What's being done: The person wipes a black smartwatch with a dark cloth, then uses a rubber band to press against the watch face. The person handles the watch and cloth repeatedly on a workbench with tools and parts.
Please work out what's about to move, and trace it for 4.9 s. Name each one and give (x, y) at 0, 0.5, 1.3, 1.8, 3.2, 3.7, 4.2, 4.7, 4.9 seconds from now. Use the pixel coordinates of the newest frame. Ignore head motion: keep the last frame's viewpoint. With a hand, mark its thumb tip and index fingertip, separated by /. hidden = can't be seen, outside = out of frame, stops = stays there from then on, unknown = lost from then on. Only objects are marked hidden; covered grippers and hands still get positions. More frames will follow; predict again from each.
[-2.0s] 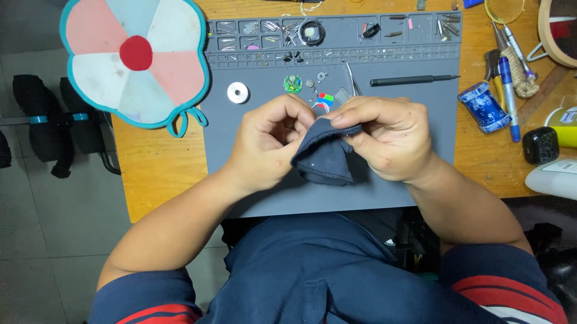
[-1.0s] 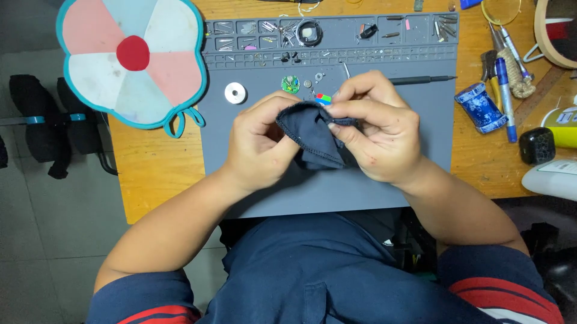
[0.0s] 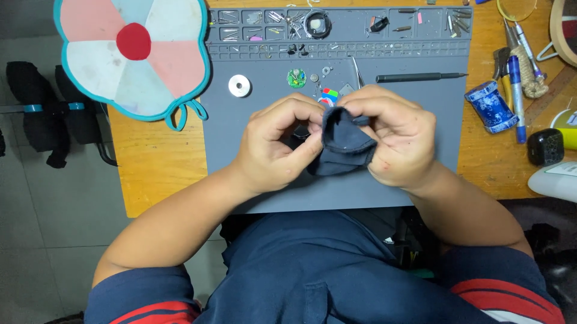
dark cloth: (343, 142) (343, 142) (338, 147) (327, 129) (342, 131) (343, 133) (347, 133) (338, 132) (347, 131)
left hand: (328, 127)/(321, 133) (330, 130)/(324, 136) (337, 137)/(331, 136) (317, 118)/(308, 125) (328, 128)/(330, 128) (328, 131)/(332, 131) (333, 132)/(333, 129) (327, 129)/(324, 131) (329, 129)/(336, 128)
right hand: (339, 123)/(344, 118) (343, 120)/(345, 119) (344, 118)/(345, 120) (345, 124)/(345, 103) (352, 111)/(343, 116) (348, 110)/(354, 132) (345, 114)/(352, 137) (353, 109)/(343, 129) (349, 105)/(348, 125)

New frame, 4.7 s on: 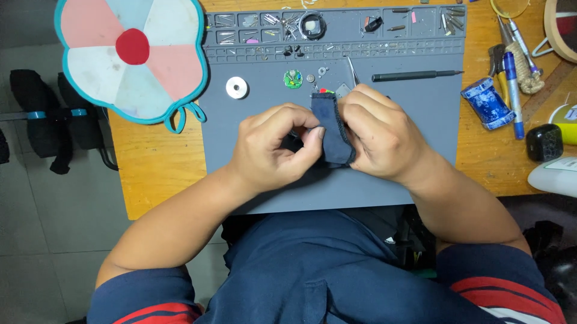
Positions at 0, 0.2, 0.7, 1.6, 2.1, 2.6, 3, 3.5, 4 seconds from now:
dark cloth: (332, 130) (341, 128) (324, 125) (345, 155) (423, 147) (471, 142) stops
small curved black watch piece: hidden hidden hidden (336, 139) (296, 77) (323, 123) (309, 153) (307, 136) (309, 130)
left hand: (321, 127)/(318, 129) (323, 127)/(330, 125) (308, 126)/(304, 123) (328, 149)/(331, 134) (283, 83)/(291, 72) (316, 126)/(318, 113) (306, 158)/(304, 150) (285, 150)/(300, 101) (301, 143)/(295, 107)
right hand: (346, 107)/(337, 127) (342, 102)/(341, 122) (359, 115)/(357, 111) (338, 149)/(355, 135) unknown

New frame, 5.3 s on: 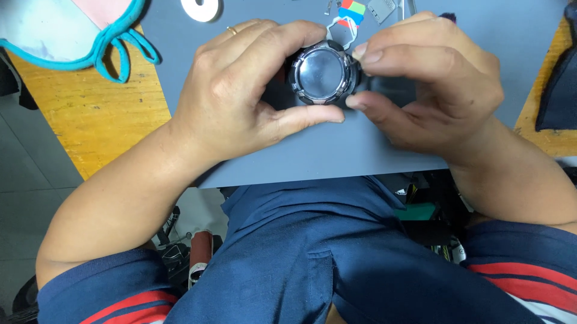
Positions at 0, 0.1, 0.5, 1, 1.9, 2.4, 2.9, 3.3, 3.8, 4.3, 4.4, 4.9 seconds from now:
black watch case: (322, 74) (321, 75) (317, 82) (316, 88) (322, 89) (335, 81) (335, 84) (335, 83) (334, 90) (337, 86) (333, 84) (328, 75)
left hand: (348, 124)/(318, 43) (347, 124)/(317, 43) (345, 125)/(314, 43) (348, 128)/(312, 49) (351, 133)/(321, 53) (349, 127)/(322, 55) (343, 103)/(351, 61) (340, 103)/(344, 73) (340, 110)/(339, 82) (342, 107)/(345, 79) (339, 101)/(342, 78) (329, 88)/(333, 74)
right hand: (349, 97)/(372, 60) (348, 99)/(373, 61) (346, 99)/(373, 66) (350, 100)/(374, 69) (361, 101)/(363, 85) (353, 87)/(368, 76) (351, 93)/(378, 77) (344, 89)/(370, 73) (344, 94)/(359, 82) (350, 91)/(363, 78) (349, 88)/(359, 74) (341, 77)/(348, 66)

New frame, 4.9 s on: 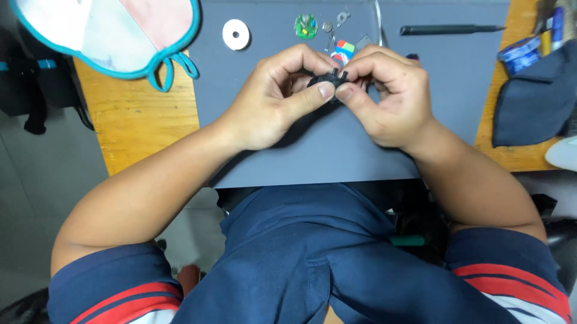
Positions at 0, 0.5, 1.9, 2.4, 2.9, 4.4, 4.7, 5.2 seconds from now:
black watch case: (328, 82) (309, 70) (311, 82) (307, 83) (323, 86) (331, 79) (330, 73) (322, 83)
yellow rubber band: hidden hidden hidden hidden hidden (361, 65) (350, 64) (338, 75)
left hand: (329, 90)/(331, 82) (303, 74)/(301, 61) (313, 69)/(320, 79) (311, 71)/(323, 83) (330, 82)/(332, 82) (348, 83)/(354, 76) (347, 82)/(351, 72) (347, 89)/(350, 70)
right hand: (336, 88)/(341, 82) (372, 121)/(377, 81) unknown

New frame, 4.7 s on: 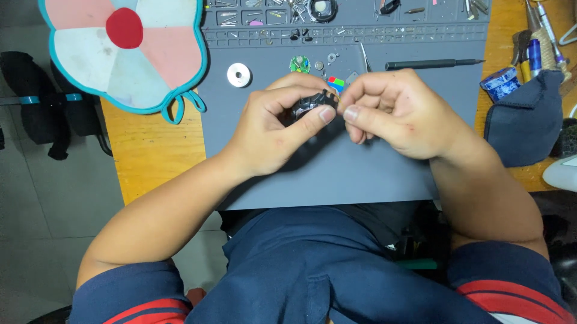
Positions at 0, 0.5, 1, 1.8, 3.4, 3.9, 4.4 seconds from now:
black watch case: (315, 107) (308, 116) (306, 121) (303, 107) (284, 97) (289, 103) (294, 103)
yellow rubber band: (334, 98) (323, 109) (326, 120) (330, 114) (298, 78) (304, 82) (311, 86)
left hand: (330, 114)/(334, 105) (331, 121)/(333, 104) (332, 124)/(318, 115) (321, 114)/(317, 110) (288, 89)/(291, 96) (294, 96)/(307, 102) (298, 97)/(303, 101)
right hand: (346, 110)/(344, 113) (334, 133)/(321, 117) (336, 163)/(322, 120) (358, 151)/(324, 106) outside unknown

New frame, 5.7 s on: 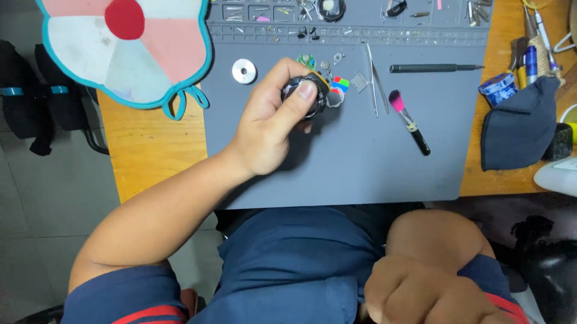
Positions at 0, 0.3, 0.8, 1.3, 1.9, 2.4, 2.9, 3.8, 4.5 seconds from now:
black watch case: (305, 96) (307, 106) (318, 108) (316, 92) (315, 91) (326, 84) stops
yellow rubber band: (319, 78) (325, 90) (334, 99) (333, 116) (322, 126) (330, 101) (337, 99) (328, 100) (328, 99)
left hand: (310, 87)/(314, 95) (312, 99)/(321, 103) (328, 115)/(331, 103) (323, 98)/(325, 88) (315, 83)/(329, 82) (320, 73)/(334, 74) (321, 68)/(336, 71) (316, 70)/(328, 77) (313, 67)/(323, 79)
right hand: outside (364, 306)/(360, 300) (342, 108)/(341, 105) (346, 150)/(345, 154) (325, 181)/(319, 168) (332, 126)/(331, 129) (334, 126)/(339, 126) (340, 116)/(331, 122) (345, 112)/(347, 116)

